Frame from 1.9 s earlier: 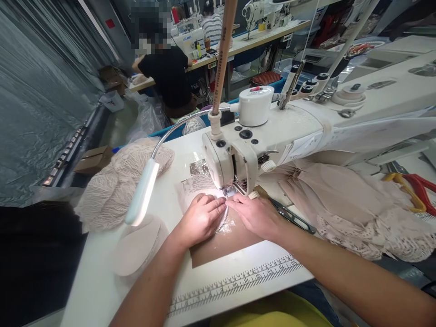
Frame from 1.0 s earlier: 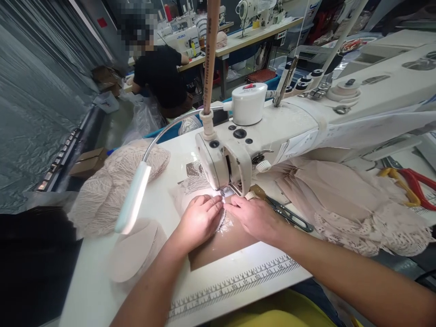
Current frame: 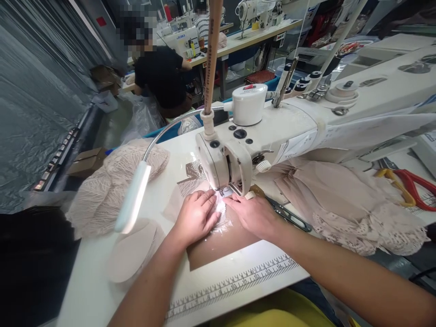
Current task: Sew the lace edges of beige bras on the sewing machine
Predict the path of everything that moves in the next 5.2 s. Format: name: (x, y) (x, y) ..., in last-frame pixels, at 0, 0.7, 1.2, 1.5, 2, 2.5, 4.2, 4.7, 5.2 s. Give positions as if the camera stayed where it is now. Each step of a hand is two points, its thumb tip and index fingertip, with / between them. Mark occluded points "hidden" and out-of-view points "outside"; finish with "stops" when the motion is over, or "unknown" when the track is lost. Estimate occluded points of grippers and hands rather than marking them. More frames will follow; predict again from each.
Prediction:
beige lace bra cup: (192, 202) (190, 201) (189, 199) (190, 198) (181, 195) (171, 195) stops
beige lace bra cup: (135, 252) (135, 252) (135, 252) (135, 252) (135, 252) (135, 252) (212, 238) (216, 240) (215, 234)
left hand: (219, 212)/(218, 197) (223, 216)/(227, 210) (221, 215)/(225, 207) (221, 214)/(225, 205) (211, 202)/(216, 193) (191, 195)/(193, 185) unknown
right hand: (238, 205)/(225, 199) (239, 209)/(228, 209) (238, 209)/(226, 207) (238, 208)/(227, 207) (237, 206)/(223, 201) (236, 206)/(225, 203) (228, 219)/(238, 225) (231, 221)/(239, 228) (231, 220)/(236, 226)

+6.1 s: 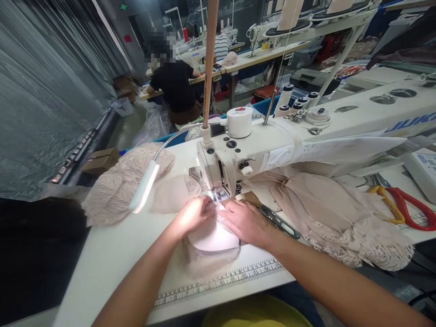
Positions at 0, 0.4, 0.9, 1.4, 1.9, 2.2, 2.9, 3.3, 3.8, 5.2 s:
beige lace bra cup: (213, 238) (210, 239) (211, 240) (215, 239) (212, 234) (207, 230) (208, 231) (208, 228) (207, 229) (205, 219)
left hand: (212, 209)/(212, 209) (213, 205)/(203, 204) (208, 205)/(213, 204) (216, 218)/(218, 203) (217, 213)/(218, 199) (209, 209)/(217, 203) (217, 217)/(222, 211) (215, 211)/(219, 204) (216, 216)/(224, 209) (215, 209)/(219, 202)
right hand: (224, 219)/(223, 218) (223, 216)/(226, 220) (224, 217)/(227, 221) (225, 216)/(222, 210) (225, 212)/(223, 205) (229, 208)/(223, 205) (231, 210)/(225, 214) (232, 207)/(219, 203) (232, 207)/(222, 205) (230, 208)/(222, 208)

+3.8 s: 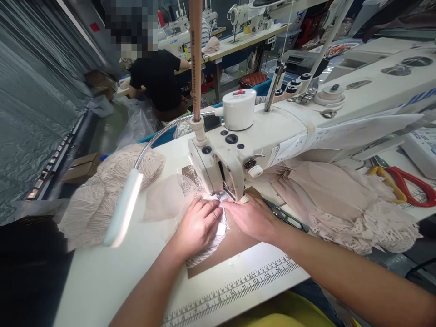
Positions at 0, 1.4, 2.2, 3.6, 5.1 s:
beige lace bra cup: (208, 233) (205, 221) (200, 209) stops
left hand: (217, 220)/(226, 210) (216, 212)/(219, 203) (214, 227)/(210, 222) (216, 227)/(221, 210) (213, 228)/(222, 220)
right hand: (234, 207)/(223, 206) (231, 209)/(223, 209) (233, 209)/(226, 213) (236, 215)/(224, 214) (238, 223)/(225, 225)

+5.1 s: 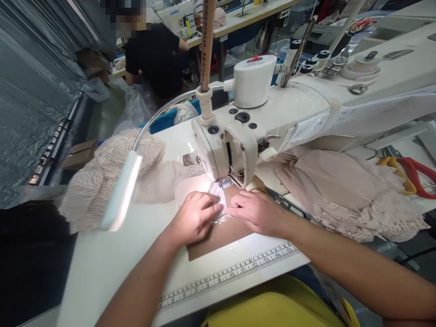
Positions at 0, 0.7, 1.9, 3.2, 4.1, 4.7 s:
beige lace bra cup: (201, 195) (201, 195) (197, 190) (210, 207) (200, 195) (204, 197)
left hand: (214, 215)/(224, 207) (214, 215)/(226, 211) (214, 203)/(222, 193) (220, 212)/(219, 209) (218, 206)/(223, 195) (208, 196)/(217, 187)
right hand: (240, 211)/(227, 212) (239, 211)/(230, 214) (240, 202)/(231, 204) (239, 194)/(230, 192) (240, 208)/(230, 208) (232, 204)/(226, 203)

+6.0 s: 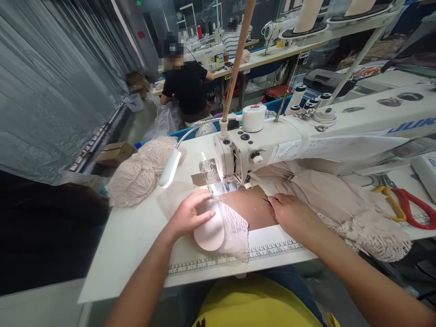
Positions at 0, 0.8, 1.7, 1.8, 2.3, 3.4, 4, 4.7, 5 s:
beige lace bra cup: (176, 198) (176, 198) (176, 198) (176, 198) (176, 198) (176, 198) (176, 198) (193, 222) (191, 233)
beige lace bra cup: (219, 229) (221, 240) (221, 247) (220, 248) (227, 246) (225, 252) (226, 252) (260, 232) (237, 233)
black thread snips: (268, 200) (232, 209) (226, 214) (225, 215) (231, 211) (229, 212) (226, 209) (249, 222) (247, 209)
left hand: (214, 216)/(215, 197) (219, 214)/(222, 214) (222, 220)/(221, 226) (222, 221)/(217, 228) (209, 225)/(213, 216) (218, 221)/(219, 224) (215, 220)/(214, 227) (198, 202)/(198, 197) (200, 204)/(197, 208)
right hand: (280, 208)/(269, 201) (239, 210)/(230, 205) (225, 217)/(219, 216) (224, 216)/(219, 217) (229, 217)/(232, 222) (229, 215)/(225, 210) (225, 212)/(223, 210) (265, 219)/(255, 223) (250, 212)/(248, 216)

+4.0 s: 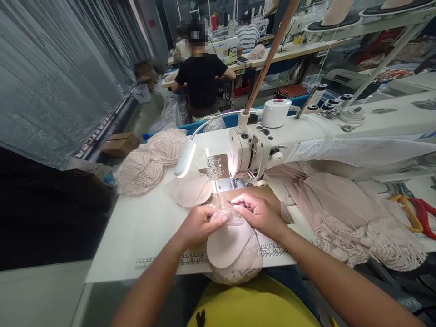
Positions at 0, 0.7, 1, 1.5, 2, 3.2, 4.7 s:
beige lace bra cup: (190, 191) (198, 215) (197, 226) (197, 225) (198, 222) (204, 219) (217, 221)
beige lace bra cup: (233, 247) (267, 231) (245, 230) (238, 228) (267, 229) (269, 237) (269, 237)
black thread snips: (238, 204) (260, 219) (260, 206) (235, 238) (281, 233) (230, 196) (236, 200)
left hand: (224, 215)/(222, 222) (206, 196)/(206, 191) (208, 198)/(205, 201) (209, 202)/(212, 193) (205, 197)/(208, 187) (220, 200)/(219, 204) (217, 206)/(214, 209)
right hand: (234, 208)/(232, 206) (273, 218)/(263, 221) (259, 209)/(257, 214) (249, 239)/(228, 233) (281, 236)/(276, 241) (229, 199)/(222, 195) (231, 203)/(234, 204)

